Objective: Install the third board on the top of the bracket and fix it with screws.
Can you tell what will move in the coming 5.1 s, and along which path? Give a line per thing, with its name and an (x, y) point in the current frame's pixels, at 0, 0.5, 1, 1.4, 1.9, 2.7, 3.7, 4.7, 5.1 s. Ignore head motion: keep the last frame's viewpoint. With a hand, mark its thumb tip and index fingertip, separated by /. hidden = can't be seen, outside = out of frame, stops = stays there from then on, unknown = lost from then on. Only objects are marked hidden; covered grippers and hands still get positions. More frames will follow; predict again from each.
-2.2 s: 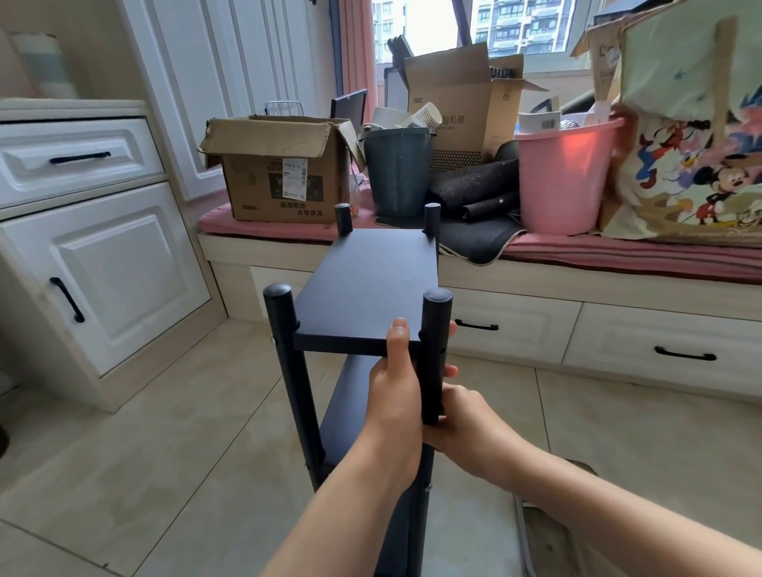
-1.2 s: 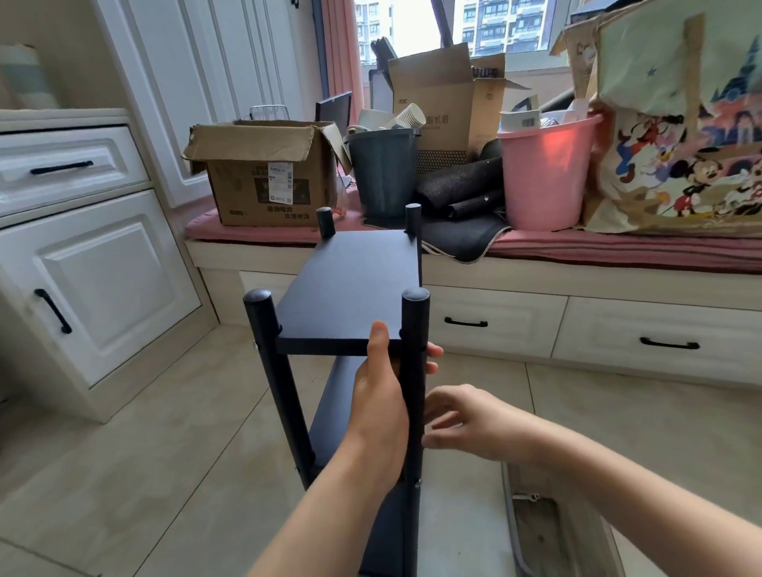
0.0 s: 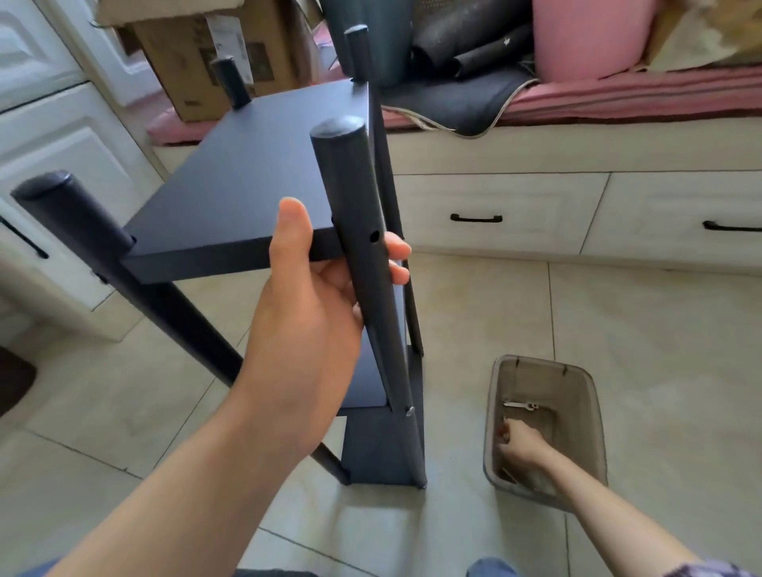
black three-tier shelf rack: (310, 280) (302, 278) (310, 280) (320, 278) (320, 280) (314, 291) (297, 321) (309, 318) (306, 320)
translucent gray plastic bin: (545, 428) (493, 449) (499, 477) stops
long silver screw: hidden hidden hidden hidden hidden (471, 431) (431, 290) (437, 280) (435, 279)
left hand: (291, 205)/(399, 251) (291, 208)/(390, 252) (307, 202)/(401, 252) (319, 209)/(405, 255) (319, 204)/(405, 255) (368, 221)/(453, 259) (348, 223)/(385, 225) (356, 232)/(381, 232) (355, 236)/(385, 230)
right hand: (498, 447)/(500, 437) (454, 493)/(446, 487) (460, 456)/(467, 450) (461, 457)/(459, 437) (474, 468)/(461, 458) (473, 431)/(484, 427) (449, 325)/(458, 333) (443, 304)/(457, 309) (442, 300)/(455, 300)

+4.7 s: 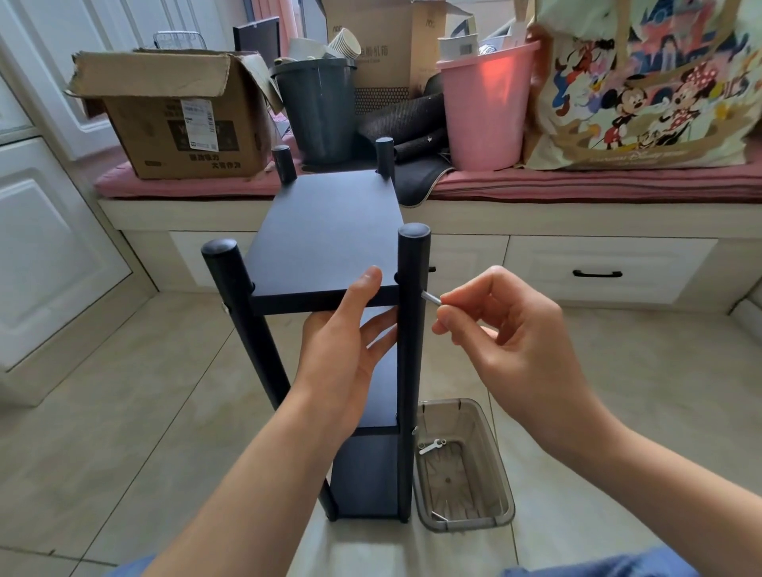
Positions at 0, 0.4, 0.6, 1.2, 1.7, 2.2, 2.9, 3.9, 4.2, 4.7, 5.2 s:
right hand: (435, 313)/(447, 312) (433, 311)/(444, 308) (432, 307)/(439, 304) (422, 306)/(439, 303) (420, 299)/(431, 301) (415, 296)/(430, 294) (417, 297)/(431, 296) (420, 304)/(428, 302) (417, 303)/(428, 302) (417, 302)/(428, 301) (421, 300)/(424, 295)

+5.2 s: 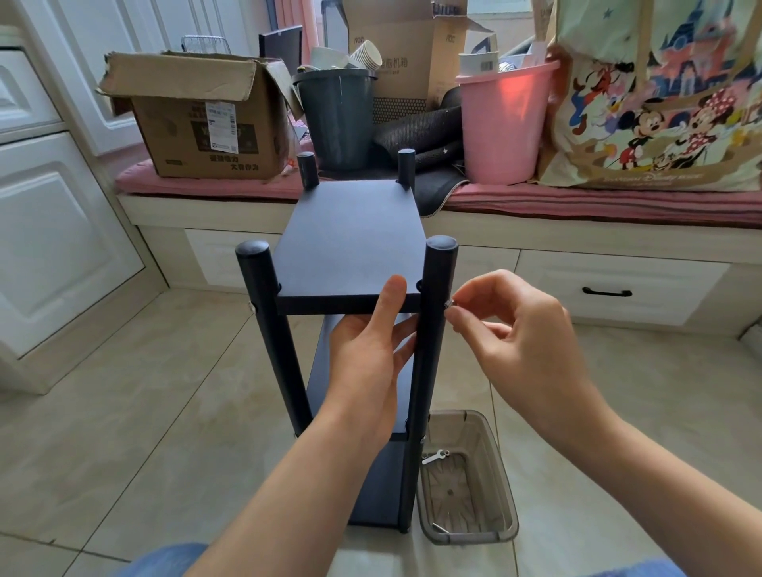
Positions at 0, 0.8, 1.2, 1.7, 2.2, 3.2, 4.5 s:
black three-tier shelf rack: (357, 339) (358, 340) (358, 339) (356, 339) (343, 340) (319, 341) (326, 338)
left hand: (405, 282)/(406, 281) (409, 280)/(425, 286) (408, 283)/(416, 281) (404, 282)/(405, 275) (386, 285)/(386, 283) (391, 313)/(369, 278) (388, 311)/(363, 265)
right hand: (445, 308)/(449, 304) (442, 305)/(452, 307) (441, 304)/(452, 306) (445, 305)/(448, 305) (423, 309)/(421, 255) (406, 290)/(394, 258) (395, 276)/(372, 282)

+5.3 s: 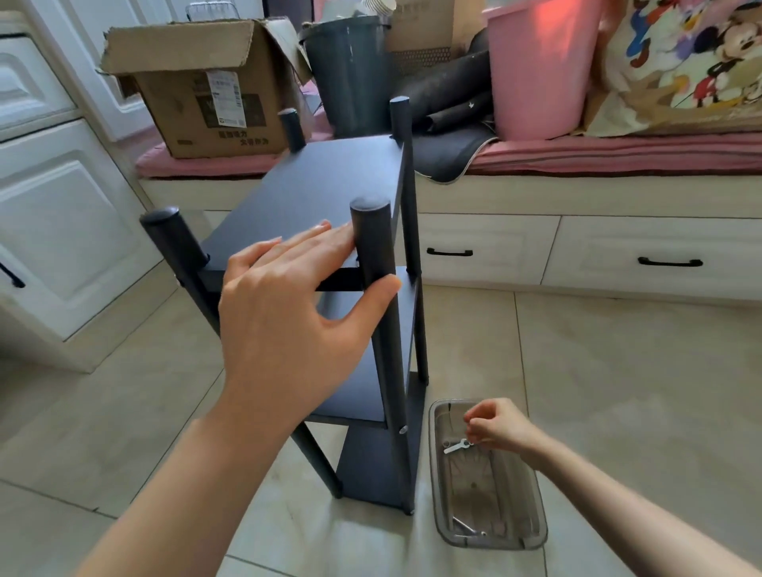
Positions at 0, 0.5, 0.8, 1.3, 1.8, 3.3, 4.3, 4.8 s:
black three-tier shelf rack: (339, 309) (356, 290) (361, 291) (366, 290) (344, 313) (190, 405) (212, 430) (229, 429)
left hand: (392, 272)/(362, 223) (405, 261)/(384, 222) (408, 265)/(389, 226) (414, 267)/(395, 229) (410, 271)/(385, 226) (1, 418)/(31, 407) (86, 525)/(95, 506) (106, 540)/(110, 523)
right hand: (474, 427)/(467, 427) (484, 443)/(477, 449) (480, 440)/(477, 444) (493, 429)/(494, 432) (441, 332)/(425, 346) (170, 387)/(168, 403) (180, 462)/(181, 474) (193, 475)/(196, 488)

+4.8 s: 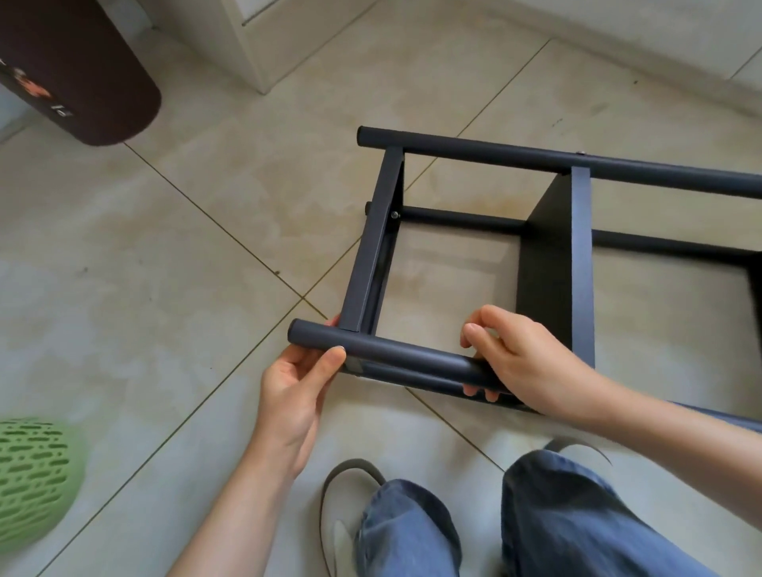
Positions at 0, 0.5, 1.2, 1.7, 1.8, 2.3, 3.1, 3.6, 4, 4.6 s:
black three-tier shelf rack: (554, 285) (551, 266) (555, 268) (550, 262) (550, 261) (545, 256) stops
small silver nut: hidden hidden hidden (384, 321) (380, 323) (361, 322) hidden hidden hidden hidden
left hand: (337, 355)/(334, 327) (341, 362)/(344, 284) (346, 358)/(367, 302) (339, 359)/(390, 267) (336, 365)/(383, 260) (340, 363)/(389, 270) (337, 359)/(378, 275) stops
right hand: (465, 325)/(464, 346) (410, 318)/(401, 323) (408, 324)/(403, 331) (385, 325)/(389, 313) (382, 325)/(385, 316) (360, 322)/(361, 322) (350, 331)/(352, 341) (346, 330)/(352, 337) (347, 335)/(351, 339) (349, 331)/(357, 336)

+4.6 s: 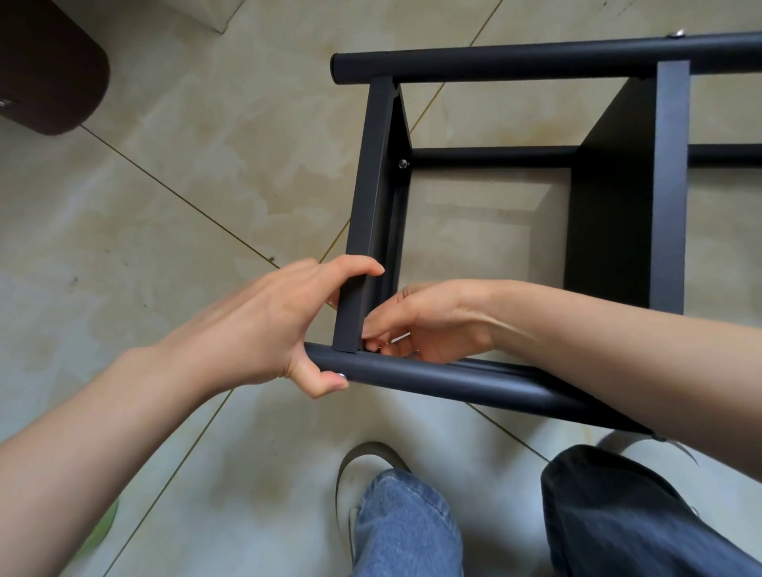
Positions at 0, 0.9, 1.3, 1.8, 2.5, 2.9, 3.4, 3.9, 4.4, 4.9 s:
left hand: (338, 387)/(380, 269) (340, 386)/(378, 269) (340, 389)/(379, 271) (345, 383)/(375, 264) (348, 383)/(382, 233) (342, 388)/(376, 256) (337, 387)/(369, 268) (333, 391)/(360, 279) stops

